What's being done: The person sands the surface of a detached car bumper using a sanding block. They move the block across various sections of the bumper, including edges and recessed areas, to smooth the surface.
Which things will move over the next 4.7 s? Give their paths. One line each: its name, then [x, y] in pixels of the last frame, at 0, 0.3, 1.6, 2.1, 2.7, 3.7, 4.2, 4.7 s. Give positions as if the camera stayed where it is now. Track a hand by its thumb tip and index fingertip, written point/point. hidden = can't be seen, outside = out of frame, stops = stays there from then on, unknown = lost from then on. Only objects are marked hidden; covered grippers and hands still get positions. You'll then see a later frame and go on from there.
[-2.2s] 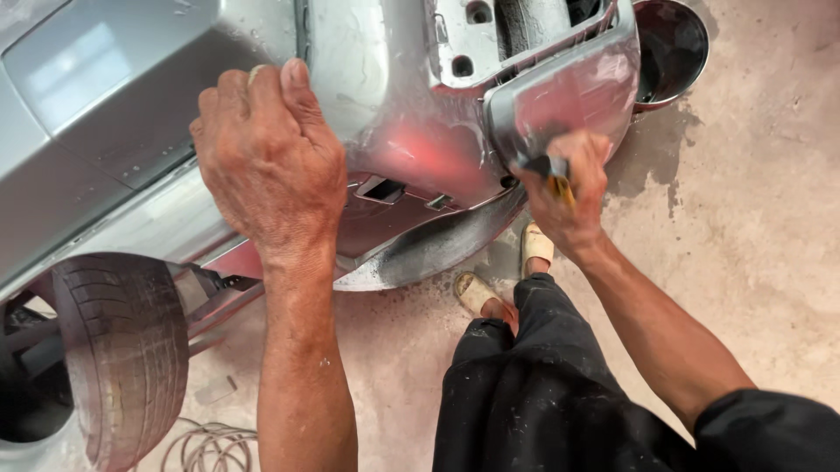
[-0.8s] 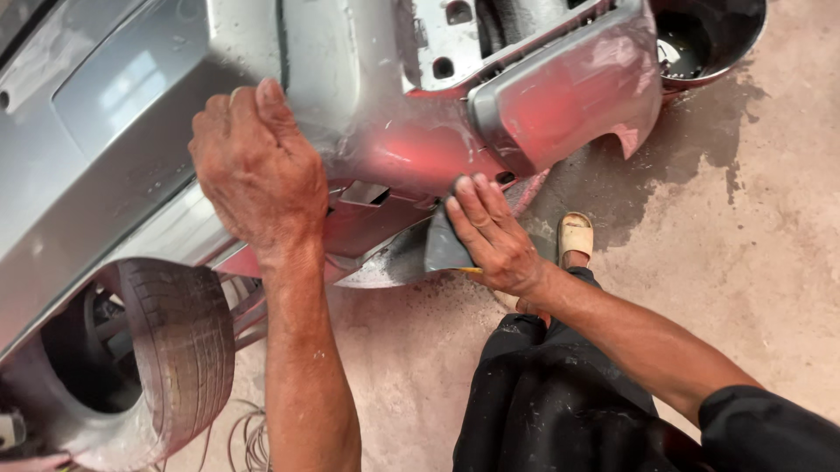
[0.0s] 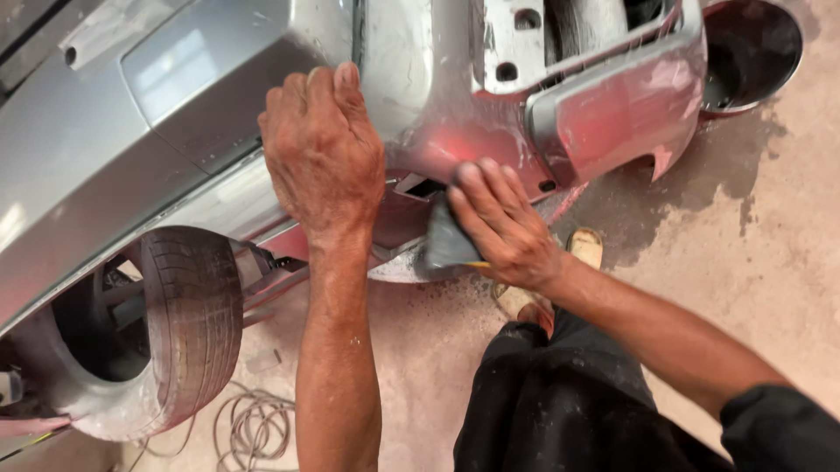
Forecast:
yellow sanding block wrapped in grey sandpaper: [455, 233] [484, 232] [459, 167] [461, 178] [449, 173] [469, 193] [402, 75] [416, 158]
left hand: [350, 71]/[340, 101] [349, 67]/[343, 95] [319, 82]/[311, 115] [322, 79]/[312, 111] [324, 81]/[313, 113] [327, 83]/[315, 113] [334, 84]/[326, 108] [342, 81]/[337, 105]
right hand: [448, 243]/[445, 184] [461, 238]/[464, 169] [483, 220]/[500, 134] [480, 212]/[486, 139] [477, 197]/[477, 129] [458, 206]/[459, 139] [430, 129]/[416, 28] [446, 171]/[414, 75]

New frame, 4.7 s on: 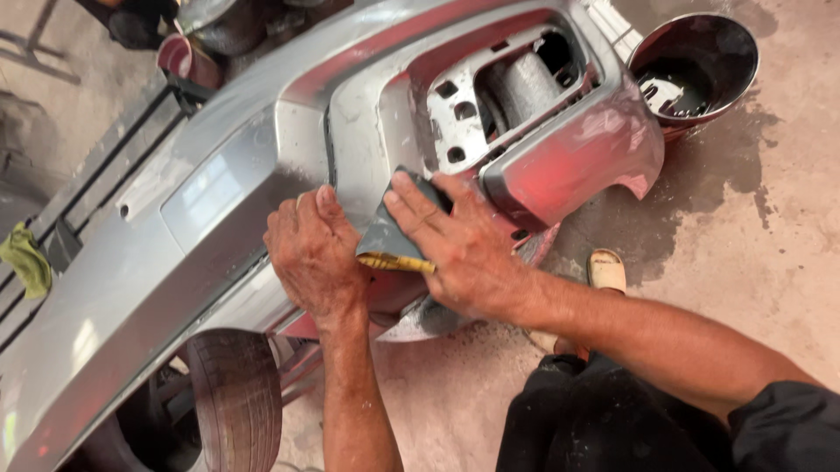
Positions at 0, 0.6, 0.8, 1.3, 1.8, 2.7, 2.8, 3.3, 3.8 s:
yellow sanding block wrapped in grey sandpaper: [398, 236] [389, 112] [414, 200] [448, 253] [474, 280] [416, 279] [434, 285] [480, 298] [475, 299]
left hand: [326, 189]/[327, 205] [327, 182]/[318, 172] [324, 183]/[311, 166] [327, 182]/[319, 170] [309, 187]/[310, 183] [290, 202]/[296, 201] [284, 203]/[290, 204] stops
right hand: [427, 240]/[382, 173] [418, 147]/[372, 107] [446, 230]/[401, 195] [440, 255]/[428, 192] [456, 304]/[456, 236] [439, 293]/[436, 241] [458, 287]/[442, 246] [472, 307]/[480, 257] [493, 294]/[474, 260]

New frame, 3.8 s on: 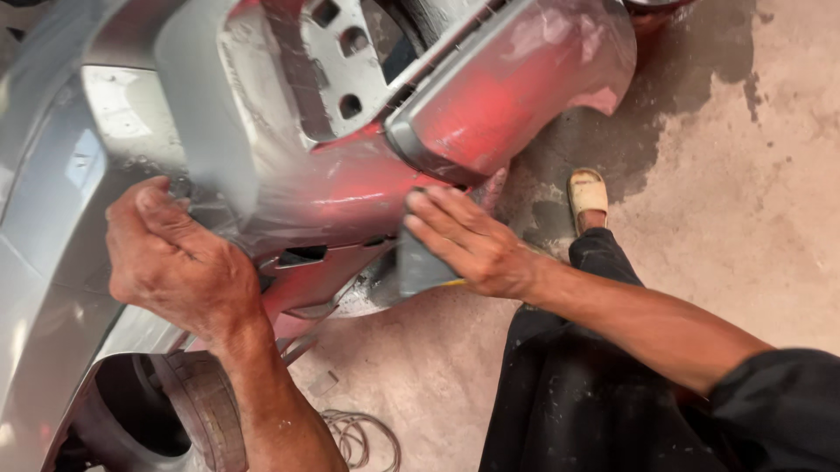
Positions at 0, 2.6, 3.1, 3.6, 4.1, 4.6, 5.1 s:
yellow sanding block wrapped in grey sandpaper: [425, 258] [456, 172] [489, 180] outside [611, 89] [517, 186] [475, 231]
left hand: [147, 199]/[167, 192] [245, 151]/[256, 173] unknown
right hand: [446, 248]/[418, 215] [405, 170]/[429, 151] [455, 168]/[451, 156] [440, 39]/[455, 14] [577, 108]/[579, 100] [504, 197]/[508, 178] [481, 245]/[460, 228]

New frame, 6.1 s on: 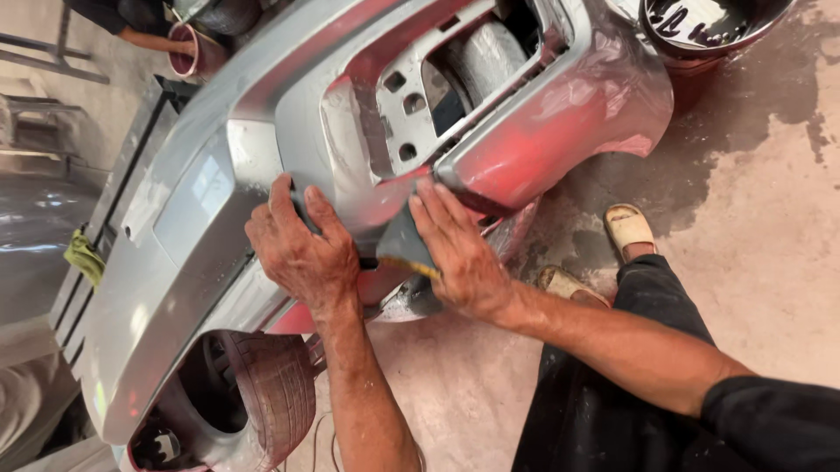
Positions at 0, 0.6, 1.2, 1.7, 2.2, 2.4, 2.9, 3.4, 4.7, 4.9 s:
yellow sanding block wrapped in grey sandpaper: [408, 244] [403, 224] [396, 230] [418, 251] [381, 244] [406, 262] [394, 267] [423, 261] [432, 269] [420, 259]
left hand: [311, 191]/[286, 177] [316, 181]/[291, 170] [307, 184]/[290, 172] [299, 188]/[285, 178] [292, 195]/[282, 181] [289, 202]/[278, 187] [289, 213]/[281, 197] [293, 211]/[286, 196] [292, 221]/[286, 207] [292, 218]/[286, 205]
right hand: [441, 266]/[426, 206] [442, 254]/[423, 191] [430, 253]/[419, 195] [420, 253]/[405, 199] [409, 257]/[386, 206] [416, 259]/[398, 216] [430, 261]/[402, 222] [431, 257]/[386, 219] [465, 272]/[414, 224] [458, 265]/[404, 221]

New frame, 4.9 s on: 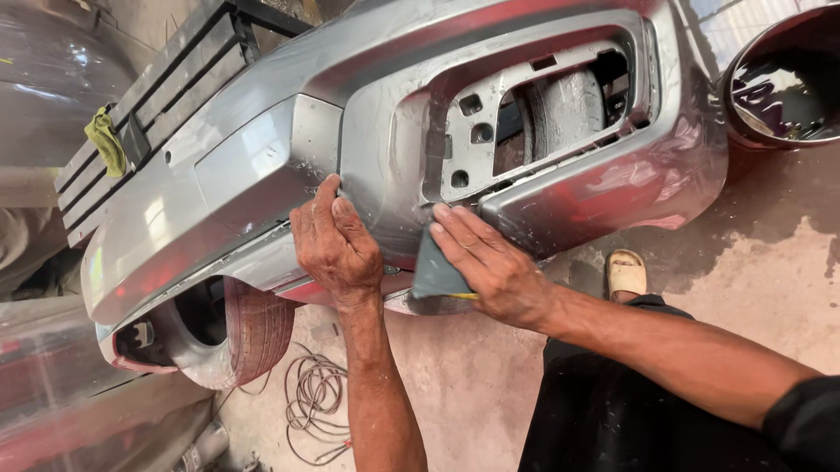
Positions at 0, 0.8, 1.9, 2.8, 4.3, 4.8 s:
yellow sanding block wrapped in grey sandpaper: [442, 267] [398, 217] [411, 150] [433, 167] [512, 215] [493, 222]
left hand: [339, 197]/[334, 178] [322, 195]/[304, 169] [330, 192]/[315, 167] [366, 201]/[348, 173] [261, 225]/[274, 221] unknown
right hand: [475, 282]/[440, 229] [420, 220]/[386, 163] [447, 195]/[404, 130] [462, 183]/[417, 135] [474, 217]/[494, 209] [448, 220]/[470, 203]

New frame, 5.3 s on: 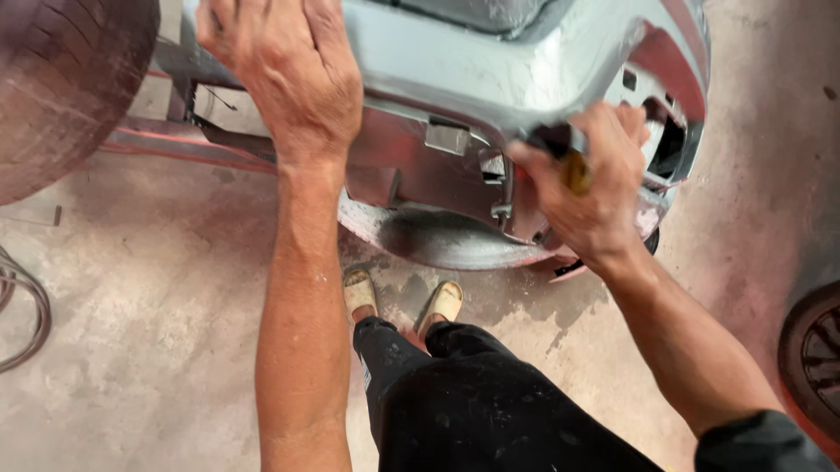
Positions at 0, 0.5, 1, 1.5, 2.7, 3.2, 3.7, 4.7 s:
yellow sanding block wrapped in grey sandpaper: [564, 152] [560, 94] [464, 75] [394, 60] [429, 37] [445, 22] [397, 0] [475, 98]
left hand: outside outside [291, 44]/[309, 1] [404, 142]/[382, 105] [424, 150]/[416, 113] [426, 150]/[418, 111] [428, 152]/[424, 115] [423, 154]/[411, 110]
right hand: [511, 147]/[556, 145] [495, 116]/[543, 98] [440, 106]/[491, 87] [384, 97]/[434, 64] [394, 72]/[447, 49] [382, 52]/[440, 24] [373, 51]/[430, 20] [418, 108]/[458, 85]

